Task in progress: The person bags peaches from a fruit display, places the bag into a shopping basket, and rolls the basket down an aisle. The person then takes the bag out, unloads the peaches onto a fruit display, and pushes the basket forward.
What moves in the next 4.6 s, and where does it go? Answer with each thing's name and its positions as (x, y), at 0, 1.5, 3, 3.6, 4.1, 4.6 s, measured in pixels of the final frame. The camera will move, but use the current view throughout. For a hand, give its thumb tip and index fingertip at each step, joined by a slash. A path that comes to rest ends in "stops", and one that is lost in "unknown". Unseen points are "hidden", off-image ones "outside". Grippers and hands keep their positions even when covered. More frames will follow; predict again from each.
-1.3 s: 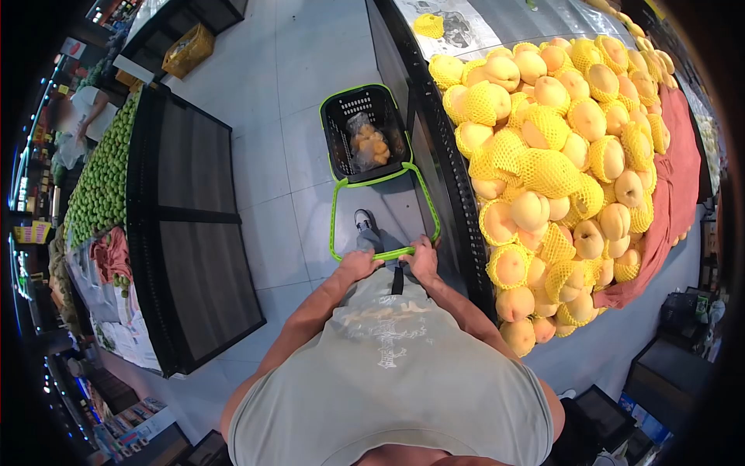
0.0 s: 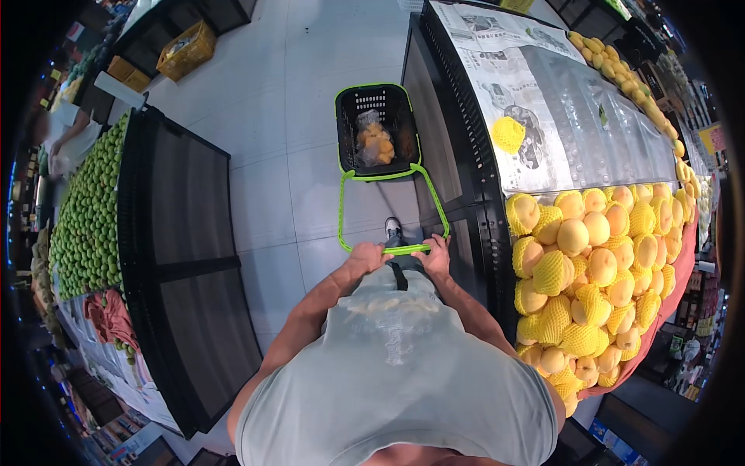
black shopping basket with green handle: (377, 133) (363, 75) (353, 15) outside outside outside
clear plastic bag of large peaches: (377, 148) (364, 89) (352, 22) (355, 4) outside outside
clear plastic bag with three yellow fruits: (371, 126) (361, 70) (359, 11) outside outside outside
left hand: (393, 256)/(379, 252) (345, 169)/(334, 182) (291, 56)/(286, 60) (294, 20)/(291, 23) outside/(300, 1) outside
right hand: (413, 252)/(425, 241) (370, 192)/(384, 192) (302, 64)/(313, 80) (300, 28)/(305, 43) (299, 8)/(301, 20) (316, 2)/(319, 12)

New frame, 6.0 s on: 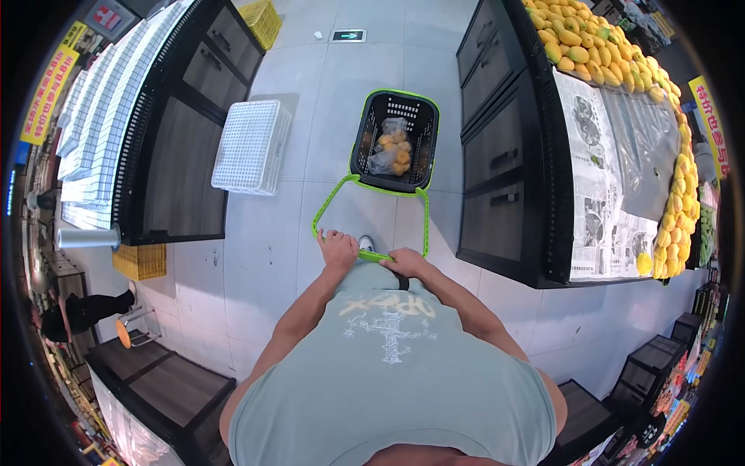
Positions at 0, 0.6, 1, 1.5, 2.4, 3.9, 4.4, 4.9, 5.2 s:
black shopping basket with green handle: (395, 142) (399, 102) (414, 70) (429, 52) (410, 11) outside outside outside outside
clear plastic bag of large peaches: (392, 156) (394, 116) (414, 82) (429, 63) (404, 18) outside outside outside outside
clear plastic bag with three yellow fruits: (395, 133) (399, 94) (417, 64) (431, 47) (408, 6) outside outside outside outside
left hand: (351, 239)/(348, 242) (362, 202)/(356, 210) (376, 151)/(369, 161) (396, 127)/(388, 136) (377, 63)/(369, 70) (405, 3)/(397, 7) outside outside outside
right hand: (381, 263)/(393, 265) (386, 224)/(398, 227) (401, 174)/(411, 180) (420, 145)/(427, 152) (393, 79)/(404, 91) (418, 8)/(425, 21) outside/(425, 12) outside outside

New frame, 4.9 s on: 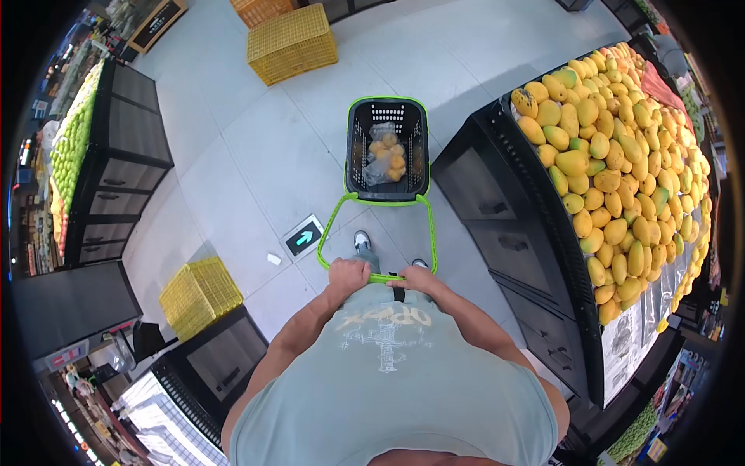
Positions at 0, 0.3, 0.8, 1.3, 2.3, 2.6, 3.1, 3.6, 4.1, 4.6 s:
black shopping basket with green handle: (388, 150) (372, 141) (364, 110) (361, 78) (381, 37) (390, 35) (406, 31) (438, 29) (470, 31) (481, 26)
clear plastic bag of large peaches: (388, 163) (370, 155) (361, 123) (359, 87) (376, 44) (383, 43) (395, 36) (429, 34) (460, 36) (471, 29)
clear plastic bag with three yellow fruits: (384, 140) (370, 132) (364, 102) (365, 69) (387, 32) (396, 32) (410, 26) (443, 27) (473, 29) (483, 23)
left hand: (368, 265)/(359, 272) (340, 247)/(331, 253) (313, 200)/(304, 206) (290, 151)/(280, 156) (286, 77)/(279, 79) (291, 65)/(285, 66) (311, 62)/(303, 63) (344, 49)/(335, 52) (382, 50)/(370, 52) (402, 41)/(391, 43)
right hand: (388, 286)/(406, 284) (358, 269)/(377, 272) (328, 224)/(350, 236) (298, 175)/(317, 189) (279, 89)/(291, 108) (284, 81)/(294, 98) (303, 76)/(314, 94) (337, 60)/(347, 79) (377, 65)/(386, 82) (397, 54)/(405, 70)

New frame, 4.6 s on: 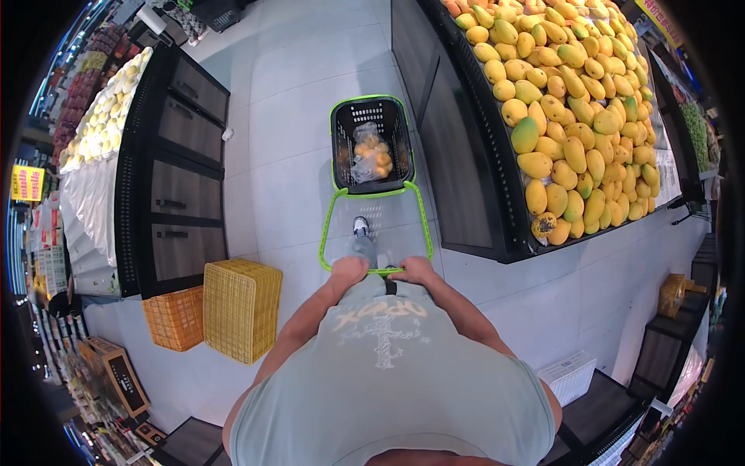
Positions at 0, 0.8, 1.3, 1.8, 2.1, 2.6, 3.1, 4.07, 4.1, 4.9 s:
black shopping basket with green handle: (371, 146) (352, 88) (363, 55) (362, 22) (365, 22) (361, 11) outside outside outside outside
clear plastic bag of large peaches: (372, 162) (347, 103) (361, 67) (364, 31) (367, 30) (361, 18) (346, 5) outside outside outside
clear plastic bag with three yellow fruits: (368, 140) (343, 86) (357, 52) (359, 19) (363, 18) (357, 7) outside outside outside outside
left hand: (368, 261)/(357, 268) (355, 191)/(346, 203) (365, 145)/(355, 160) (357, 95)/(346, 109) (359, 92)/(348, 106) (358, 70)/(348, 83) (339, 49)/(331, 60) (324, 18)/(317, 27) (322, 18)/(315, 27) (320, 3)/(312, 11)
right hand: (389, 280)/(404, 274) (378, 204)/(394, 200) (390, 151)/(402, 150) (383, 97)/(396, 100) (384, 96)/(398, 100) (380, 73)/(393, 78) (359, 54)/(372, 59) (343, 14)/(355, 20) (342, 14)/(354, 20) (342, 1)/(354, 9)

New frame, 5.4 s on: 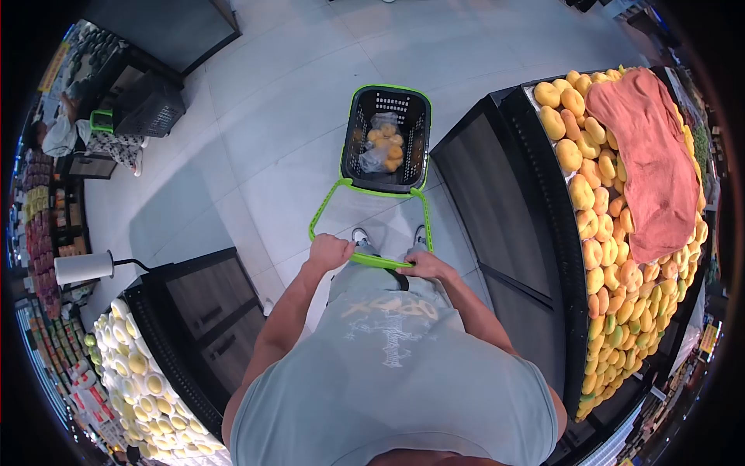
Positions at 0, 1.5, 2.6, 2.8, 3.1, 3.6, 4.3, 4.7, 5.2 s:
black shopping basket with green handle: (387, 140) (379, 140) (375, 105) (374, 91) (371, 87) (406, 83) (436, 80) stops
clear plastic bag of large peaches: (383, 153) (375, 147) (376, 150) (374, 134) (375, 119) (391, 151) (424, 187) (435, 212) (444, 226)
clear plastic bag with three yellow fruits: (384, 130) (391, 137) (391, 137) (378, 81) (378, 71) (407, 70) (444, 83) stops
left hand: (352, 245)/(340, 252) (334, 303)/(330, 308) (300, 265)/(297, 270) (286, 247)/(282, 249) (251, 212)/(246, 212) (273, 140)/(270, 139) (318, 120)/(314, 120) (330, 131)/(328, 138) (323, 137)/(325, 145)
right hand: (399, 273)/(410, 273) (384, 169)/(378, 152) (370, 156)/(369, 157) (369, 143)/(369, 143) (379, 131)/(378, 132) (401, 160)/(400, 160) (435, 197)/(434, 195) (450, 222)/(446, 216) (462, 243)/(456, 242)

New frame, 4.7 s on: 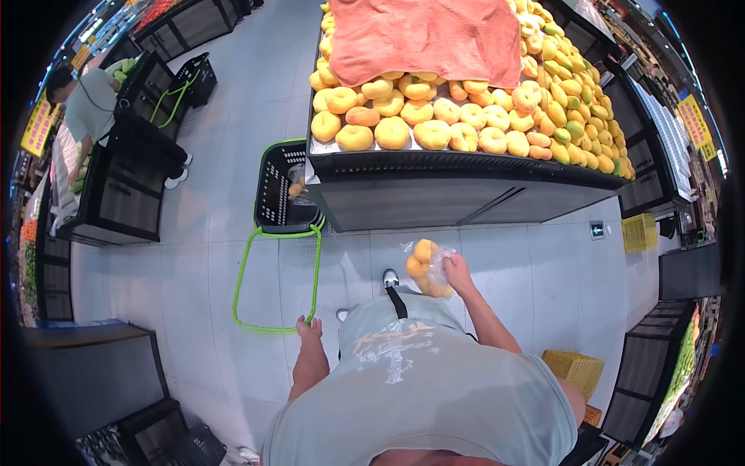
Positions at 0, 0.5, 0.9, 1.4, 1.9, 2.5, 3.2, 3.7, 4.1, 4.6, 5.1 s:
clear plastic bag of large peaches: (430, 268) (445, 266) (434, 265) (447, 243) (479, 175) (444, 97) (421, 89) (433, 114) (438, 95) (442, 93) (436, 100)
left hand: (301, 315)/(306, 318) (306, 325)/(312, 325) (310, 317)/(314, 319) (347, 288)/(343, 284) (409, 237)/(407, 225) (438, 174)/(446, 136) (435, 136)/(439, 107) (451, 149)/(447, 118) stops
right hand: (445, 259)/(438, 259) (469, 257)/(465, 261) (462, 254)/(460, 261) (469, 231)/(466, 238) (516, 129)/(513, 147) (489, 40)/(492, 50) (458, 45)/(450, 49) (512, 64)/(517, 55) (476, 86)/(474, 82) (493, 94)/(494, 88) (460, 85)/(453, 79)

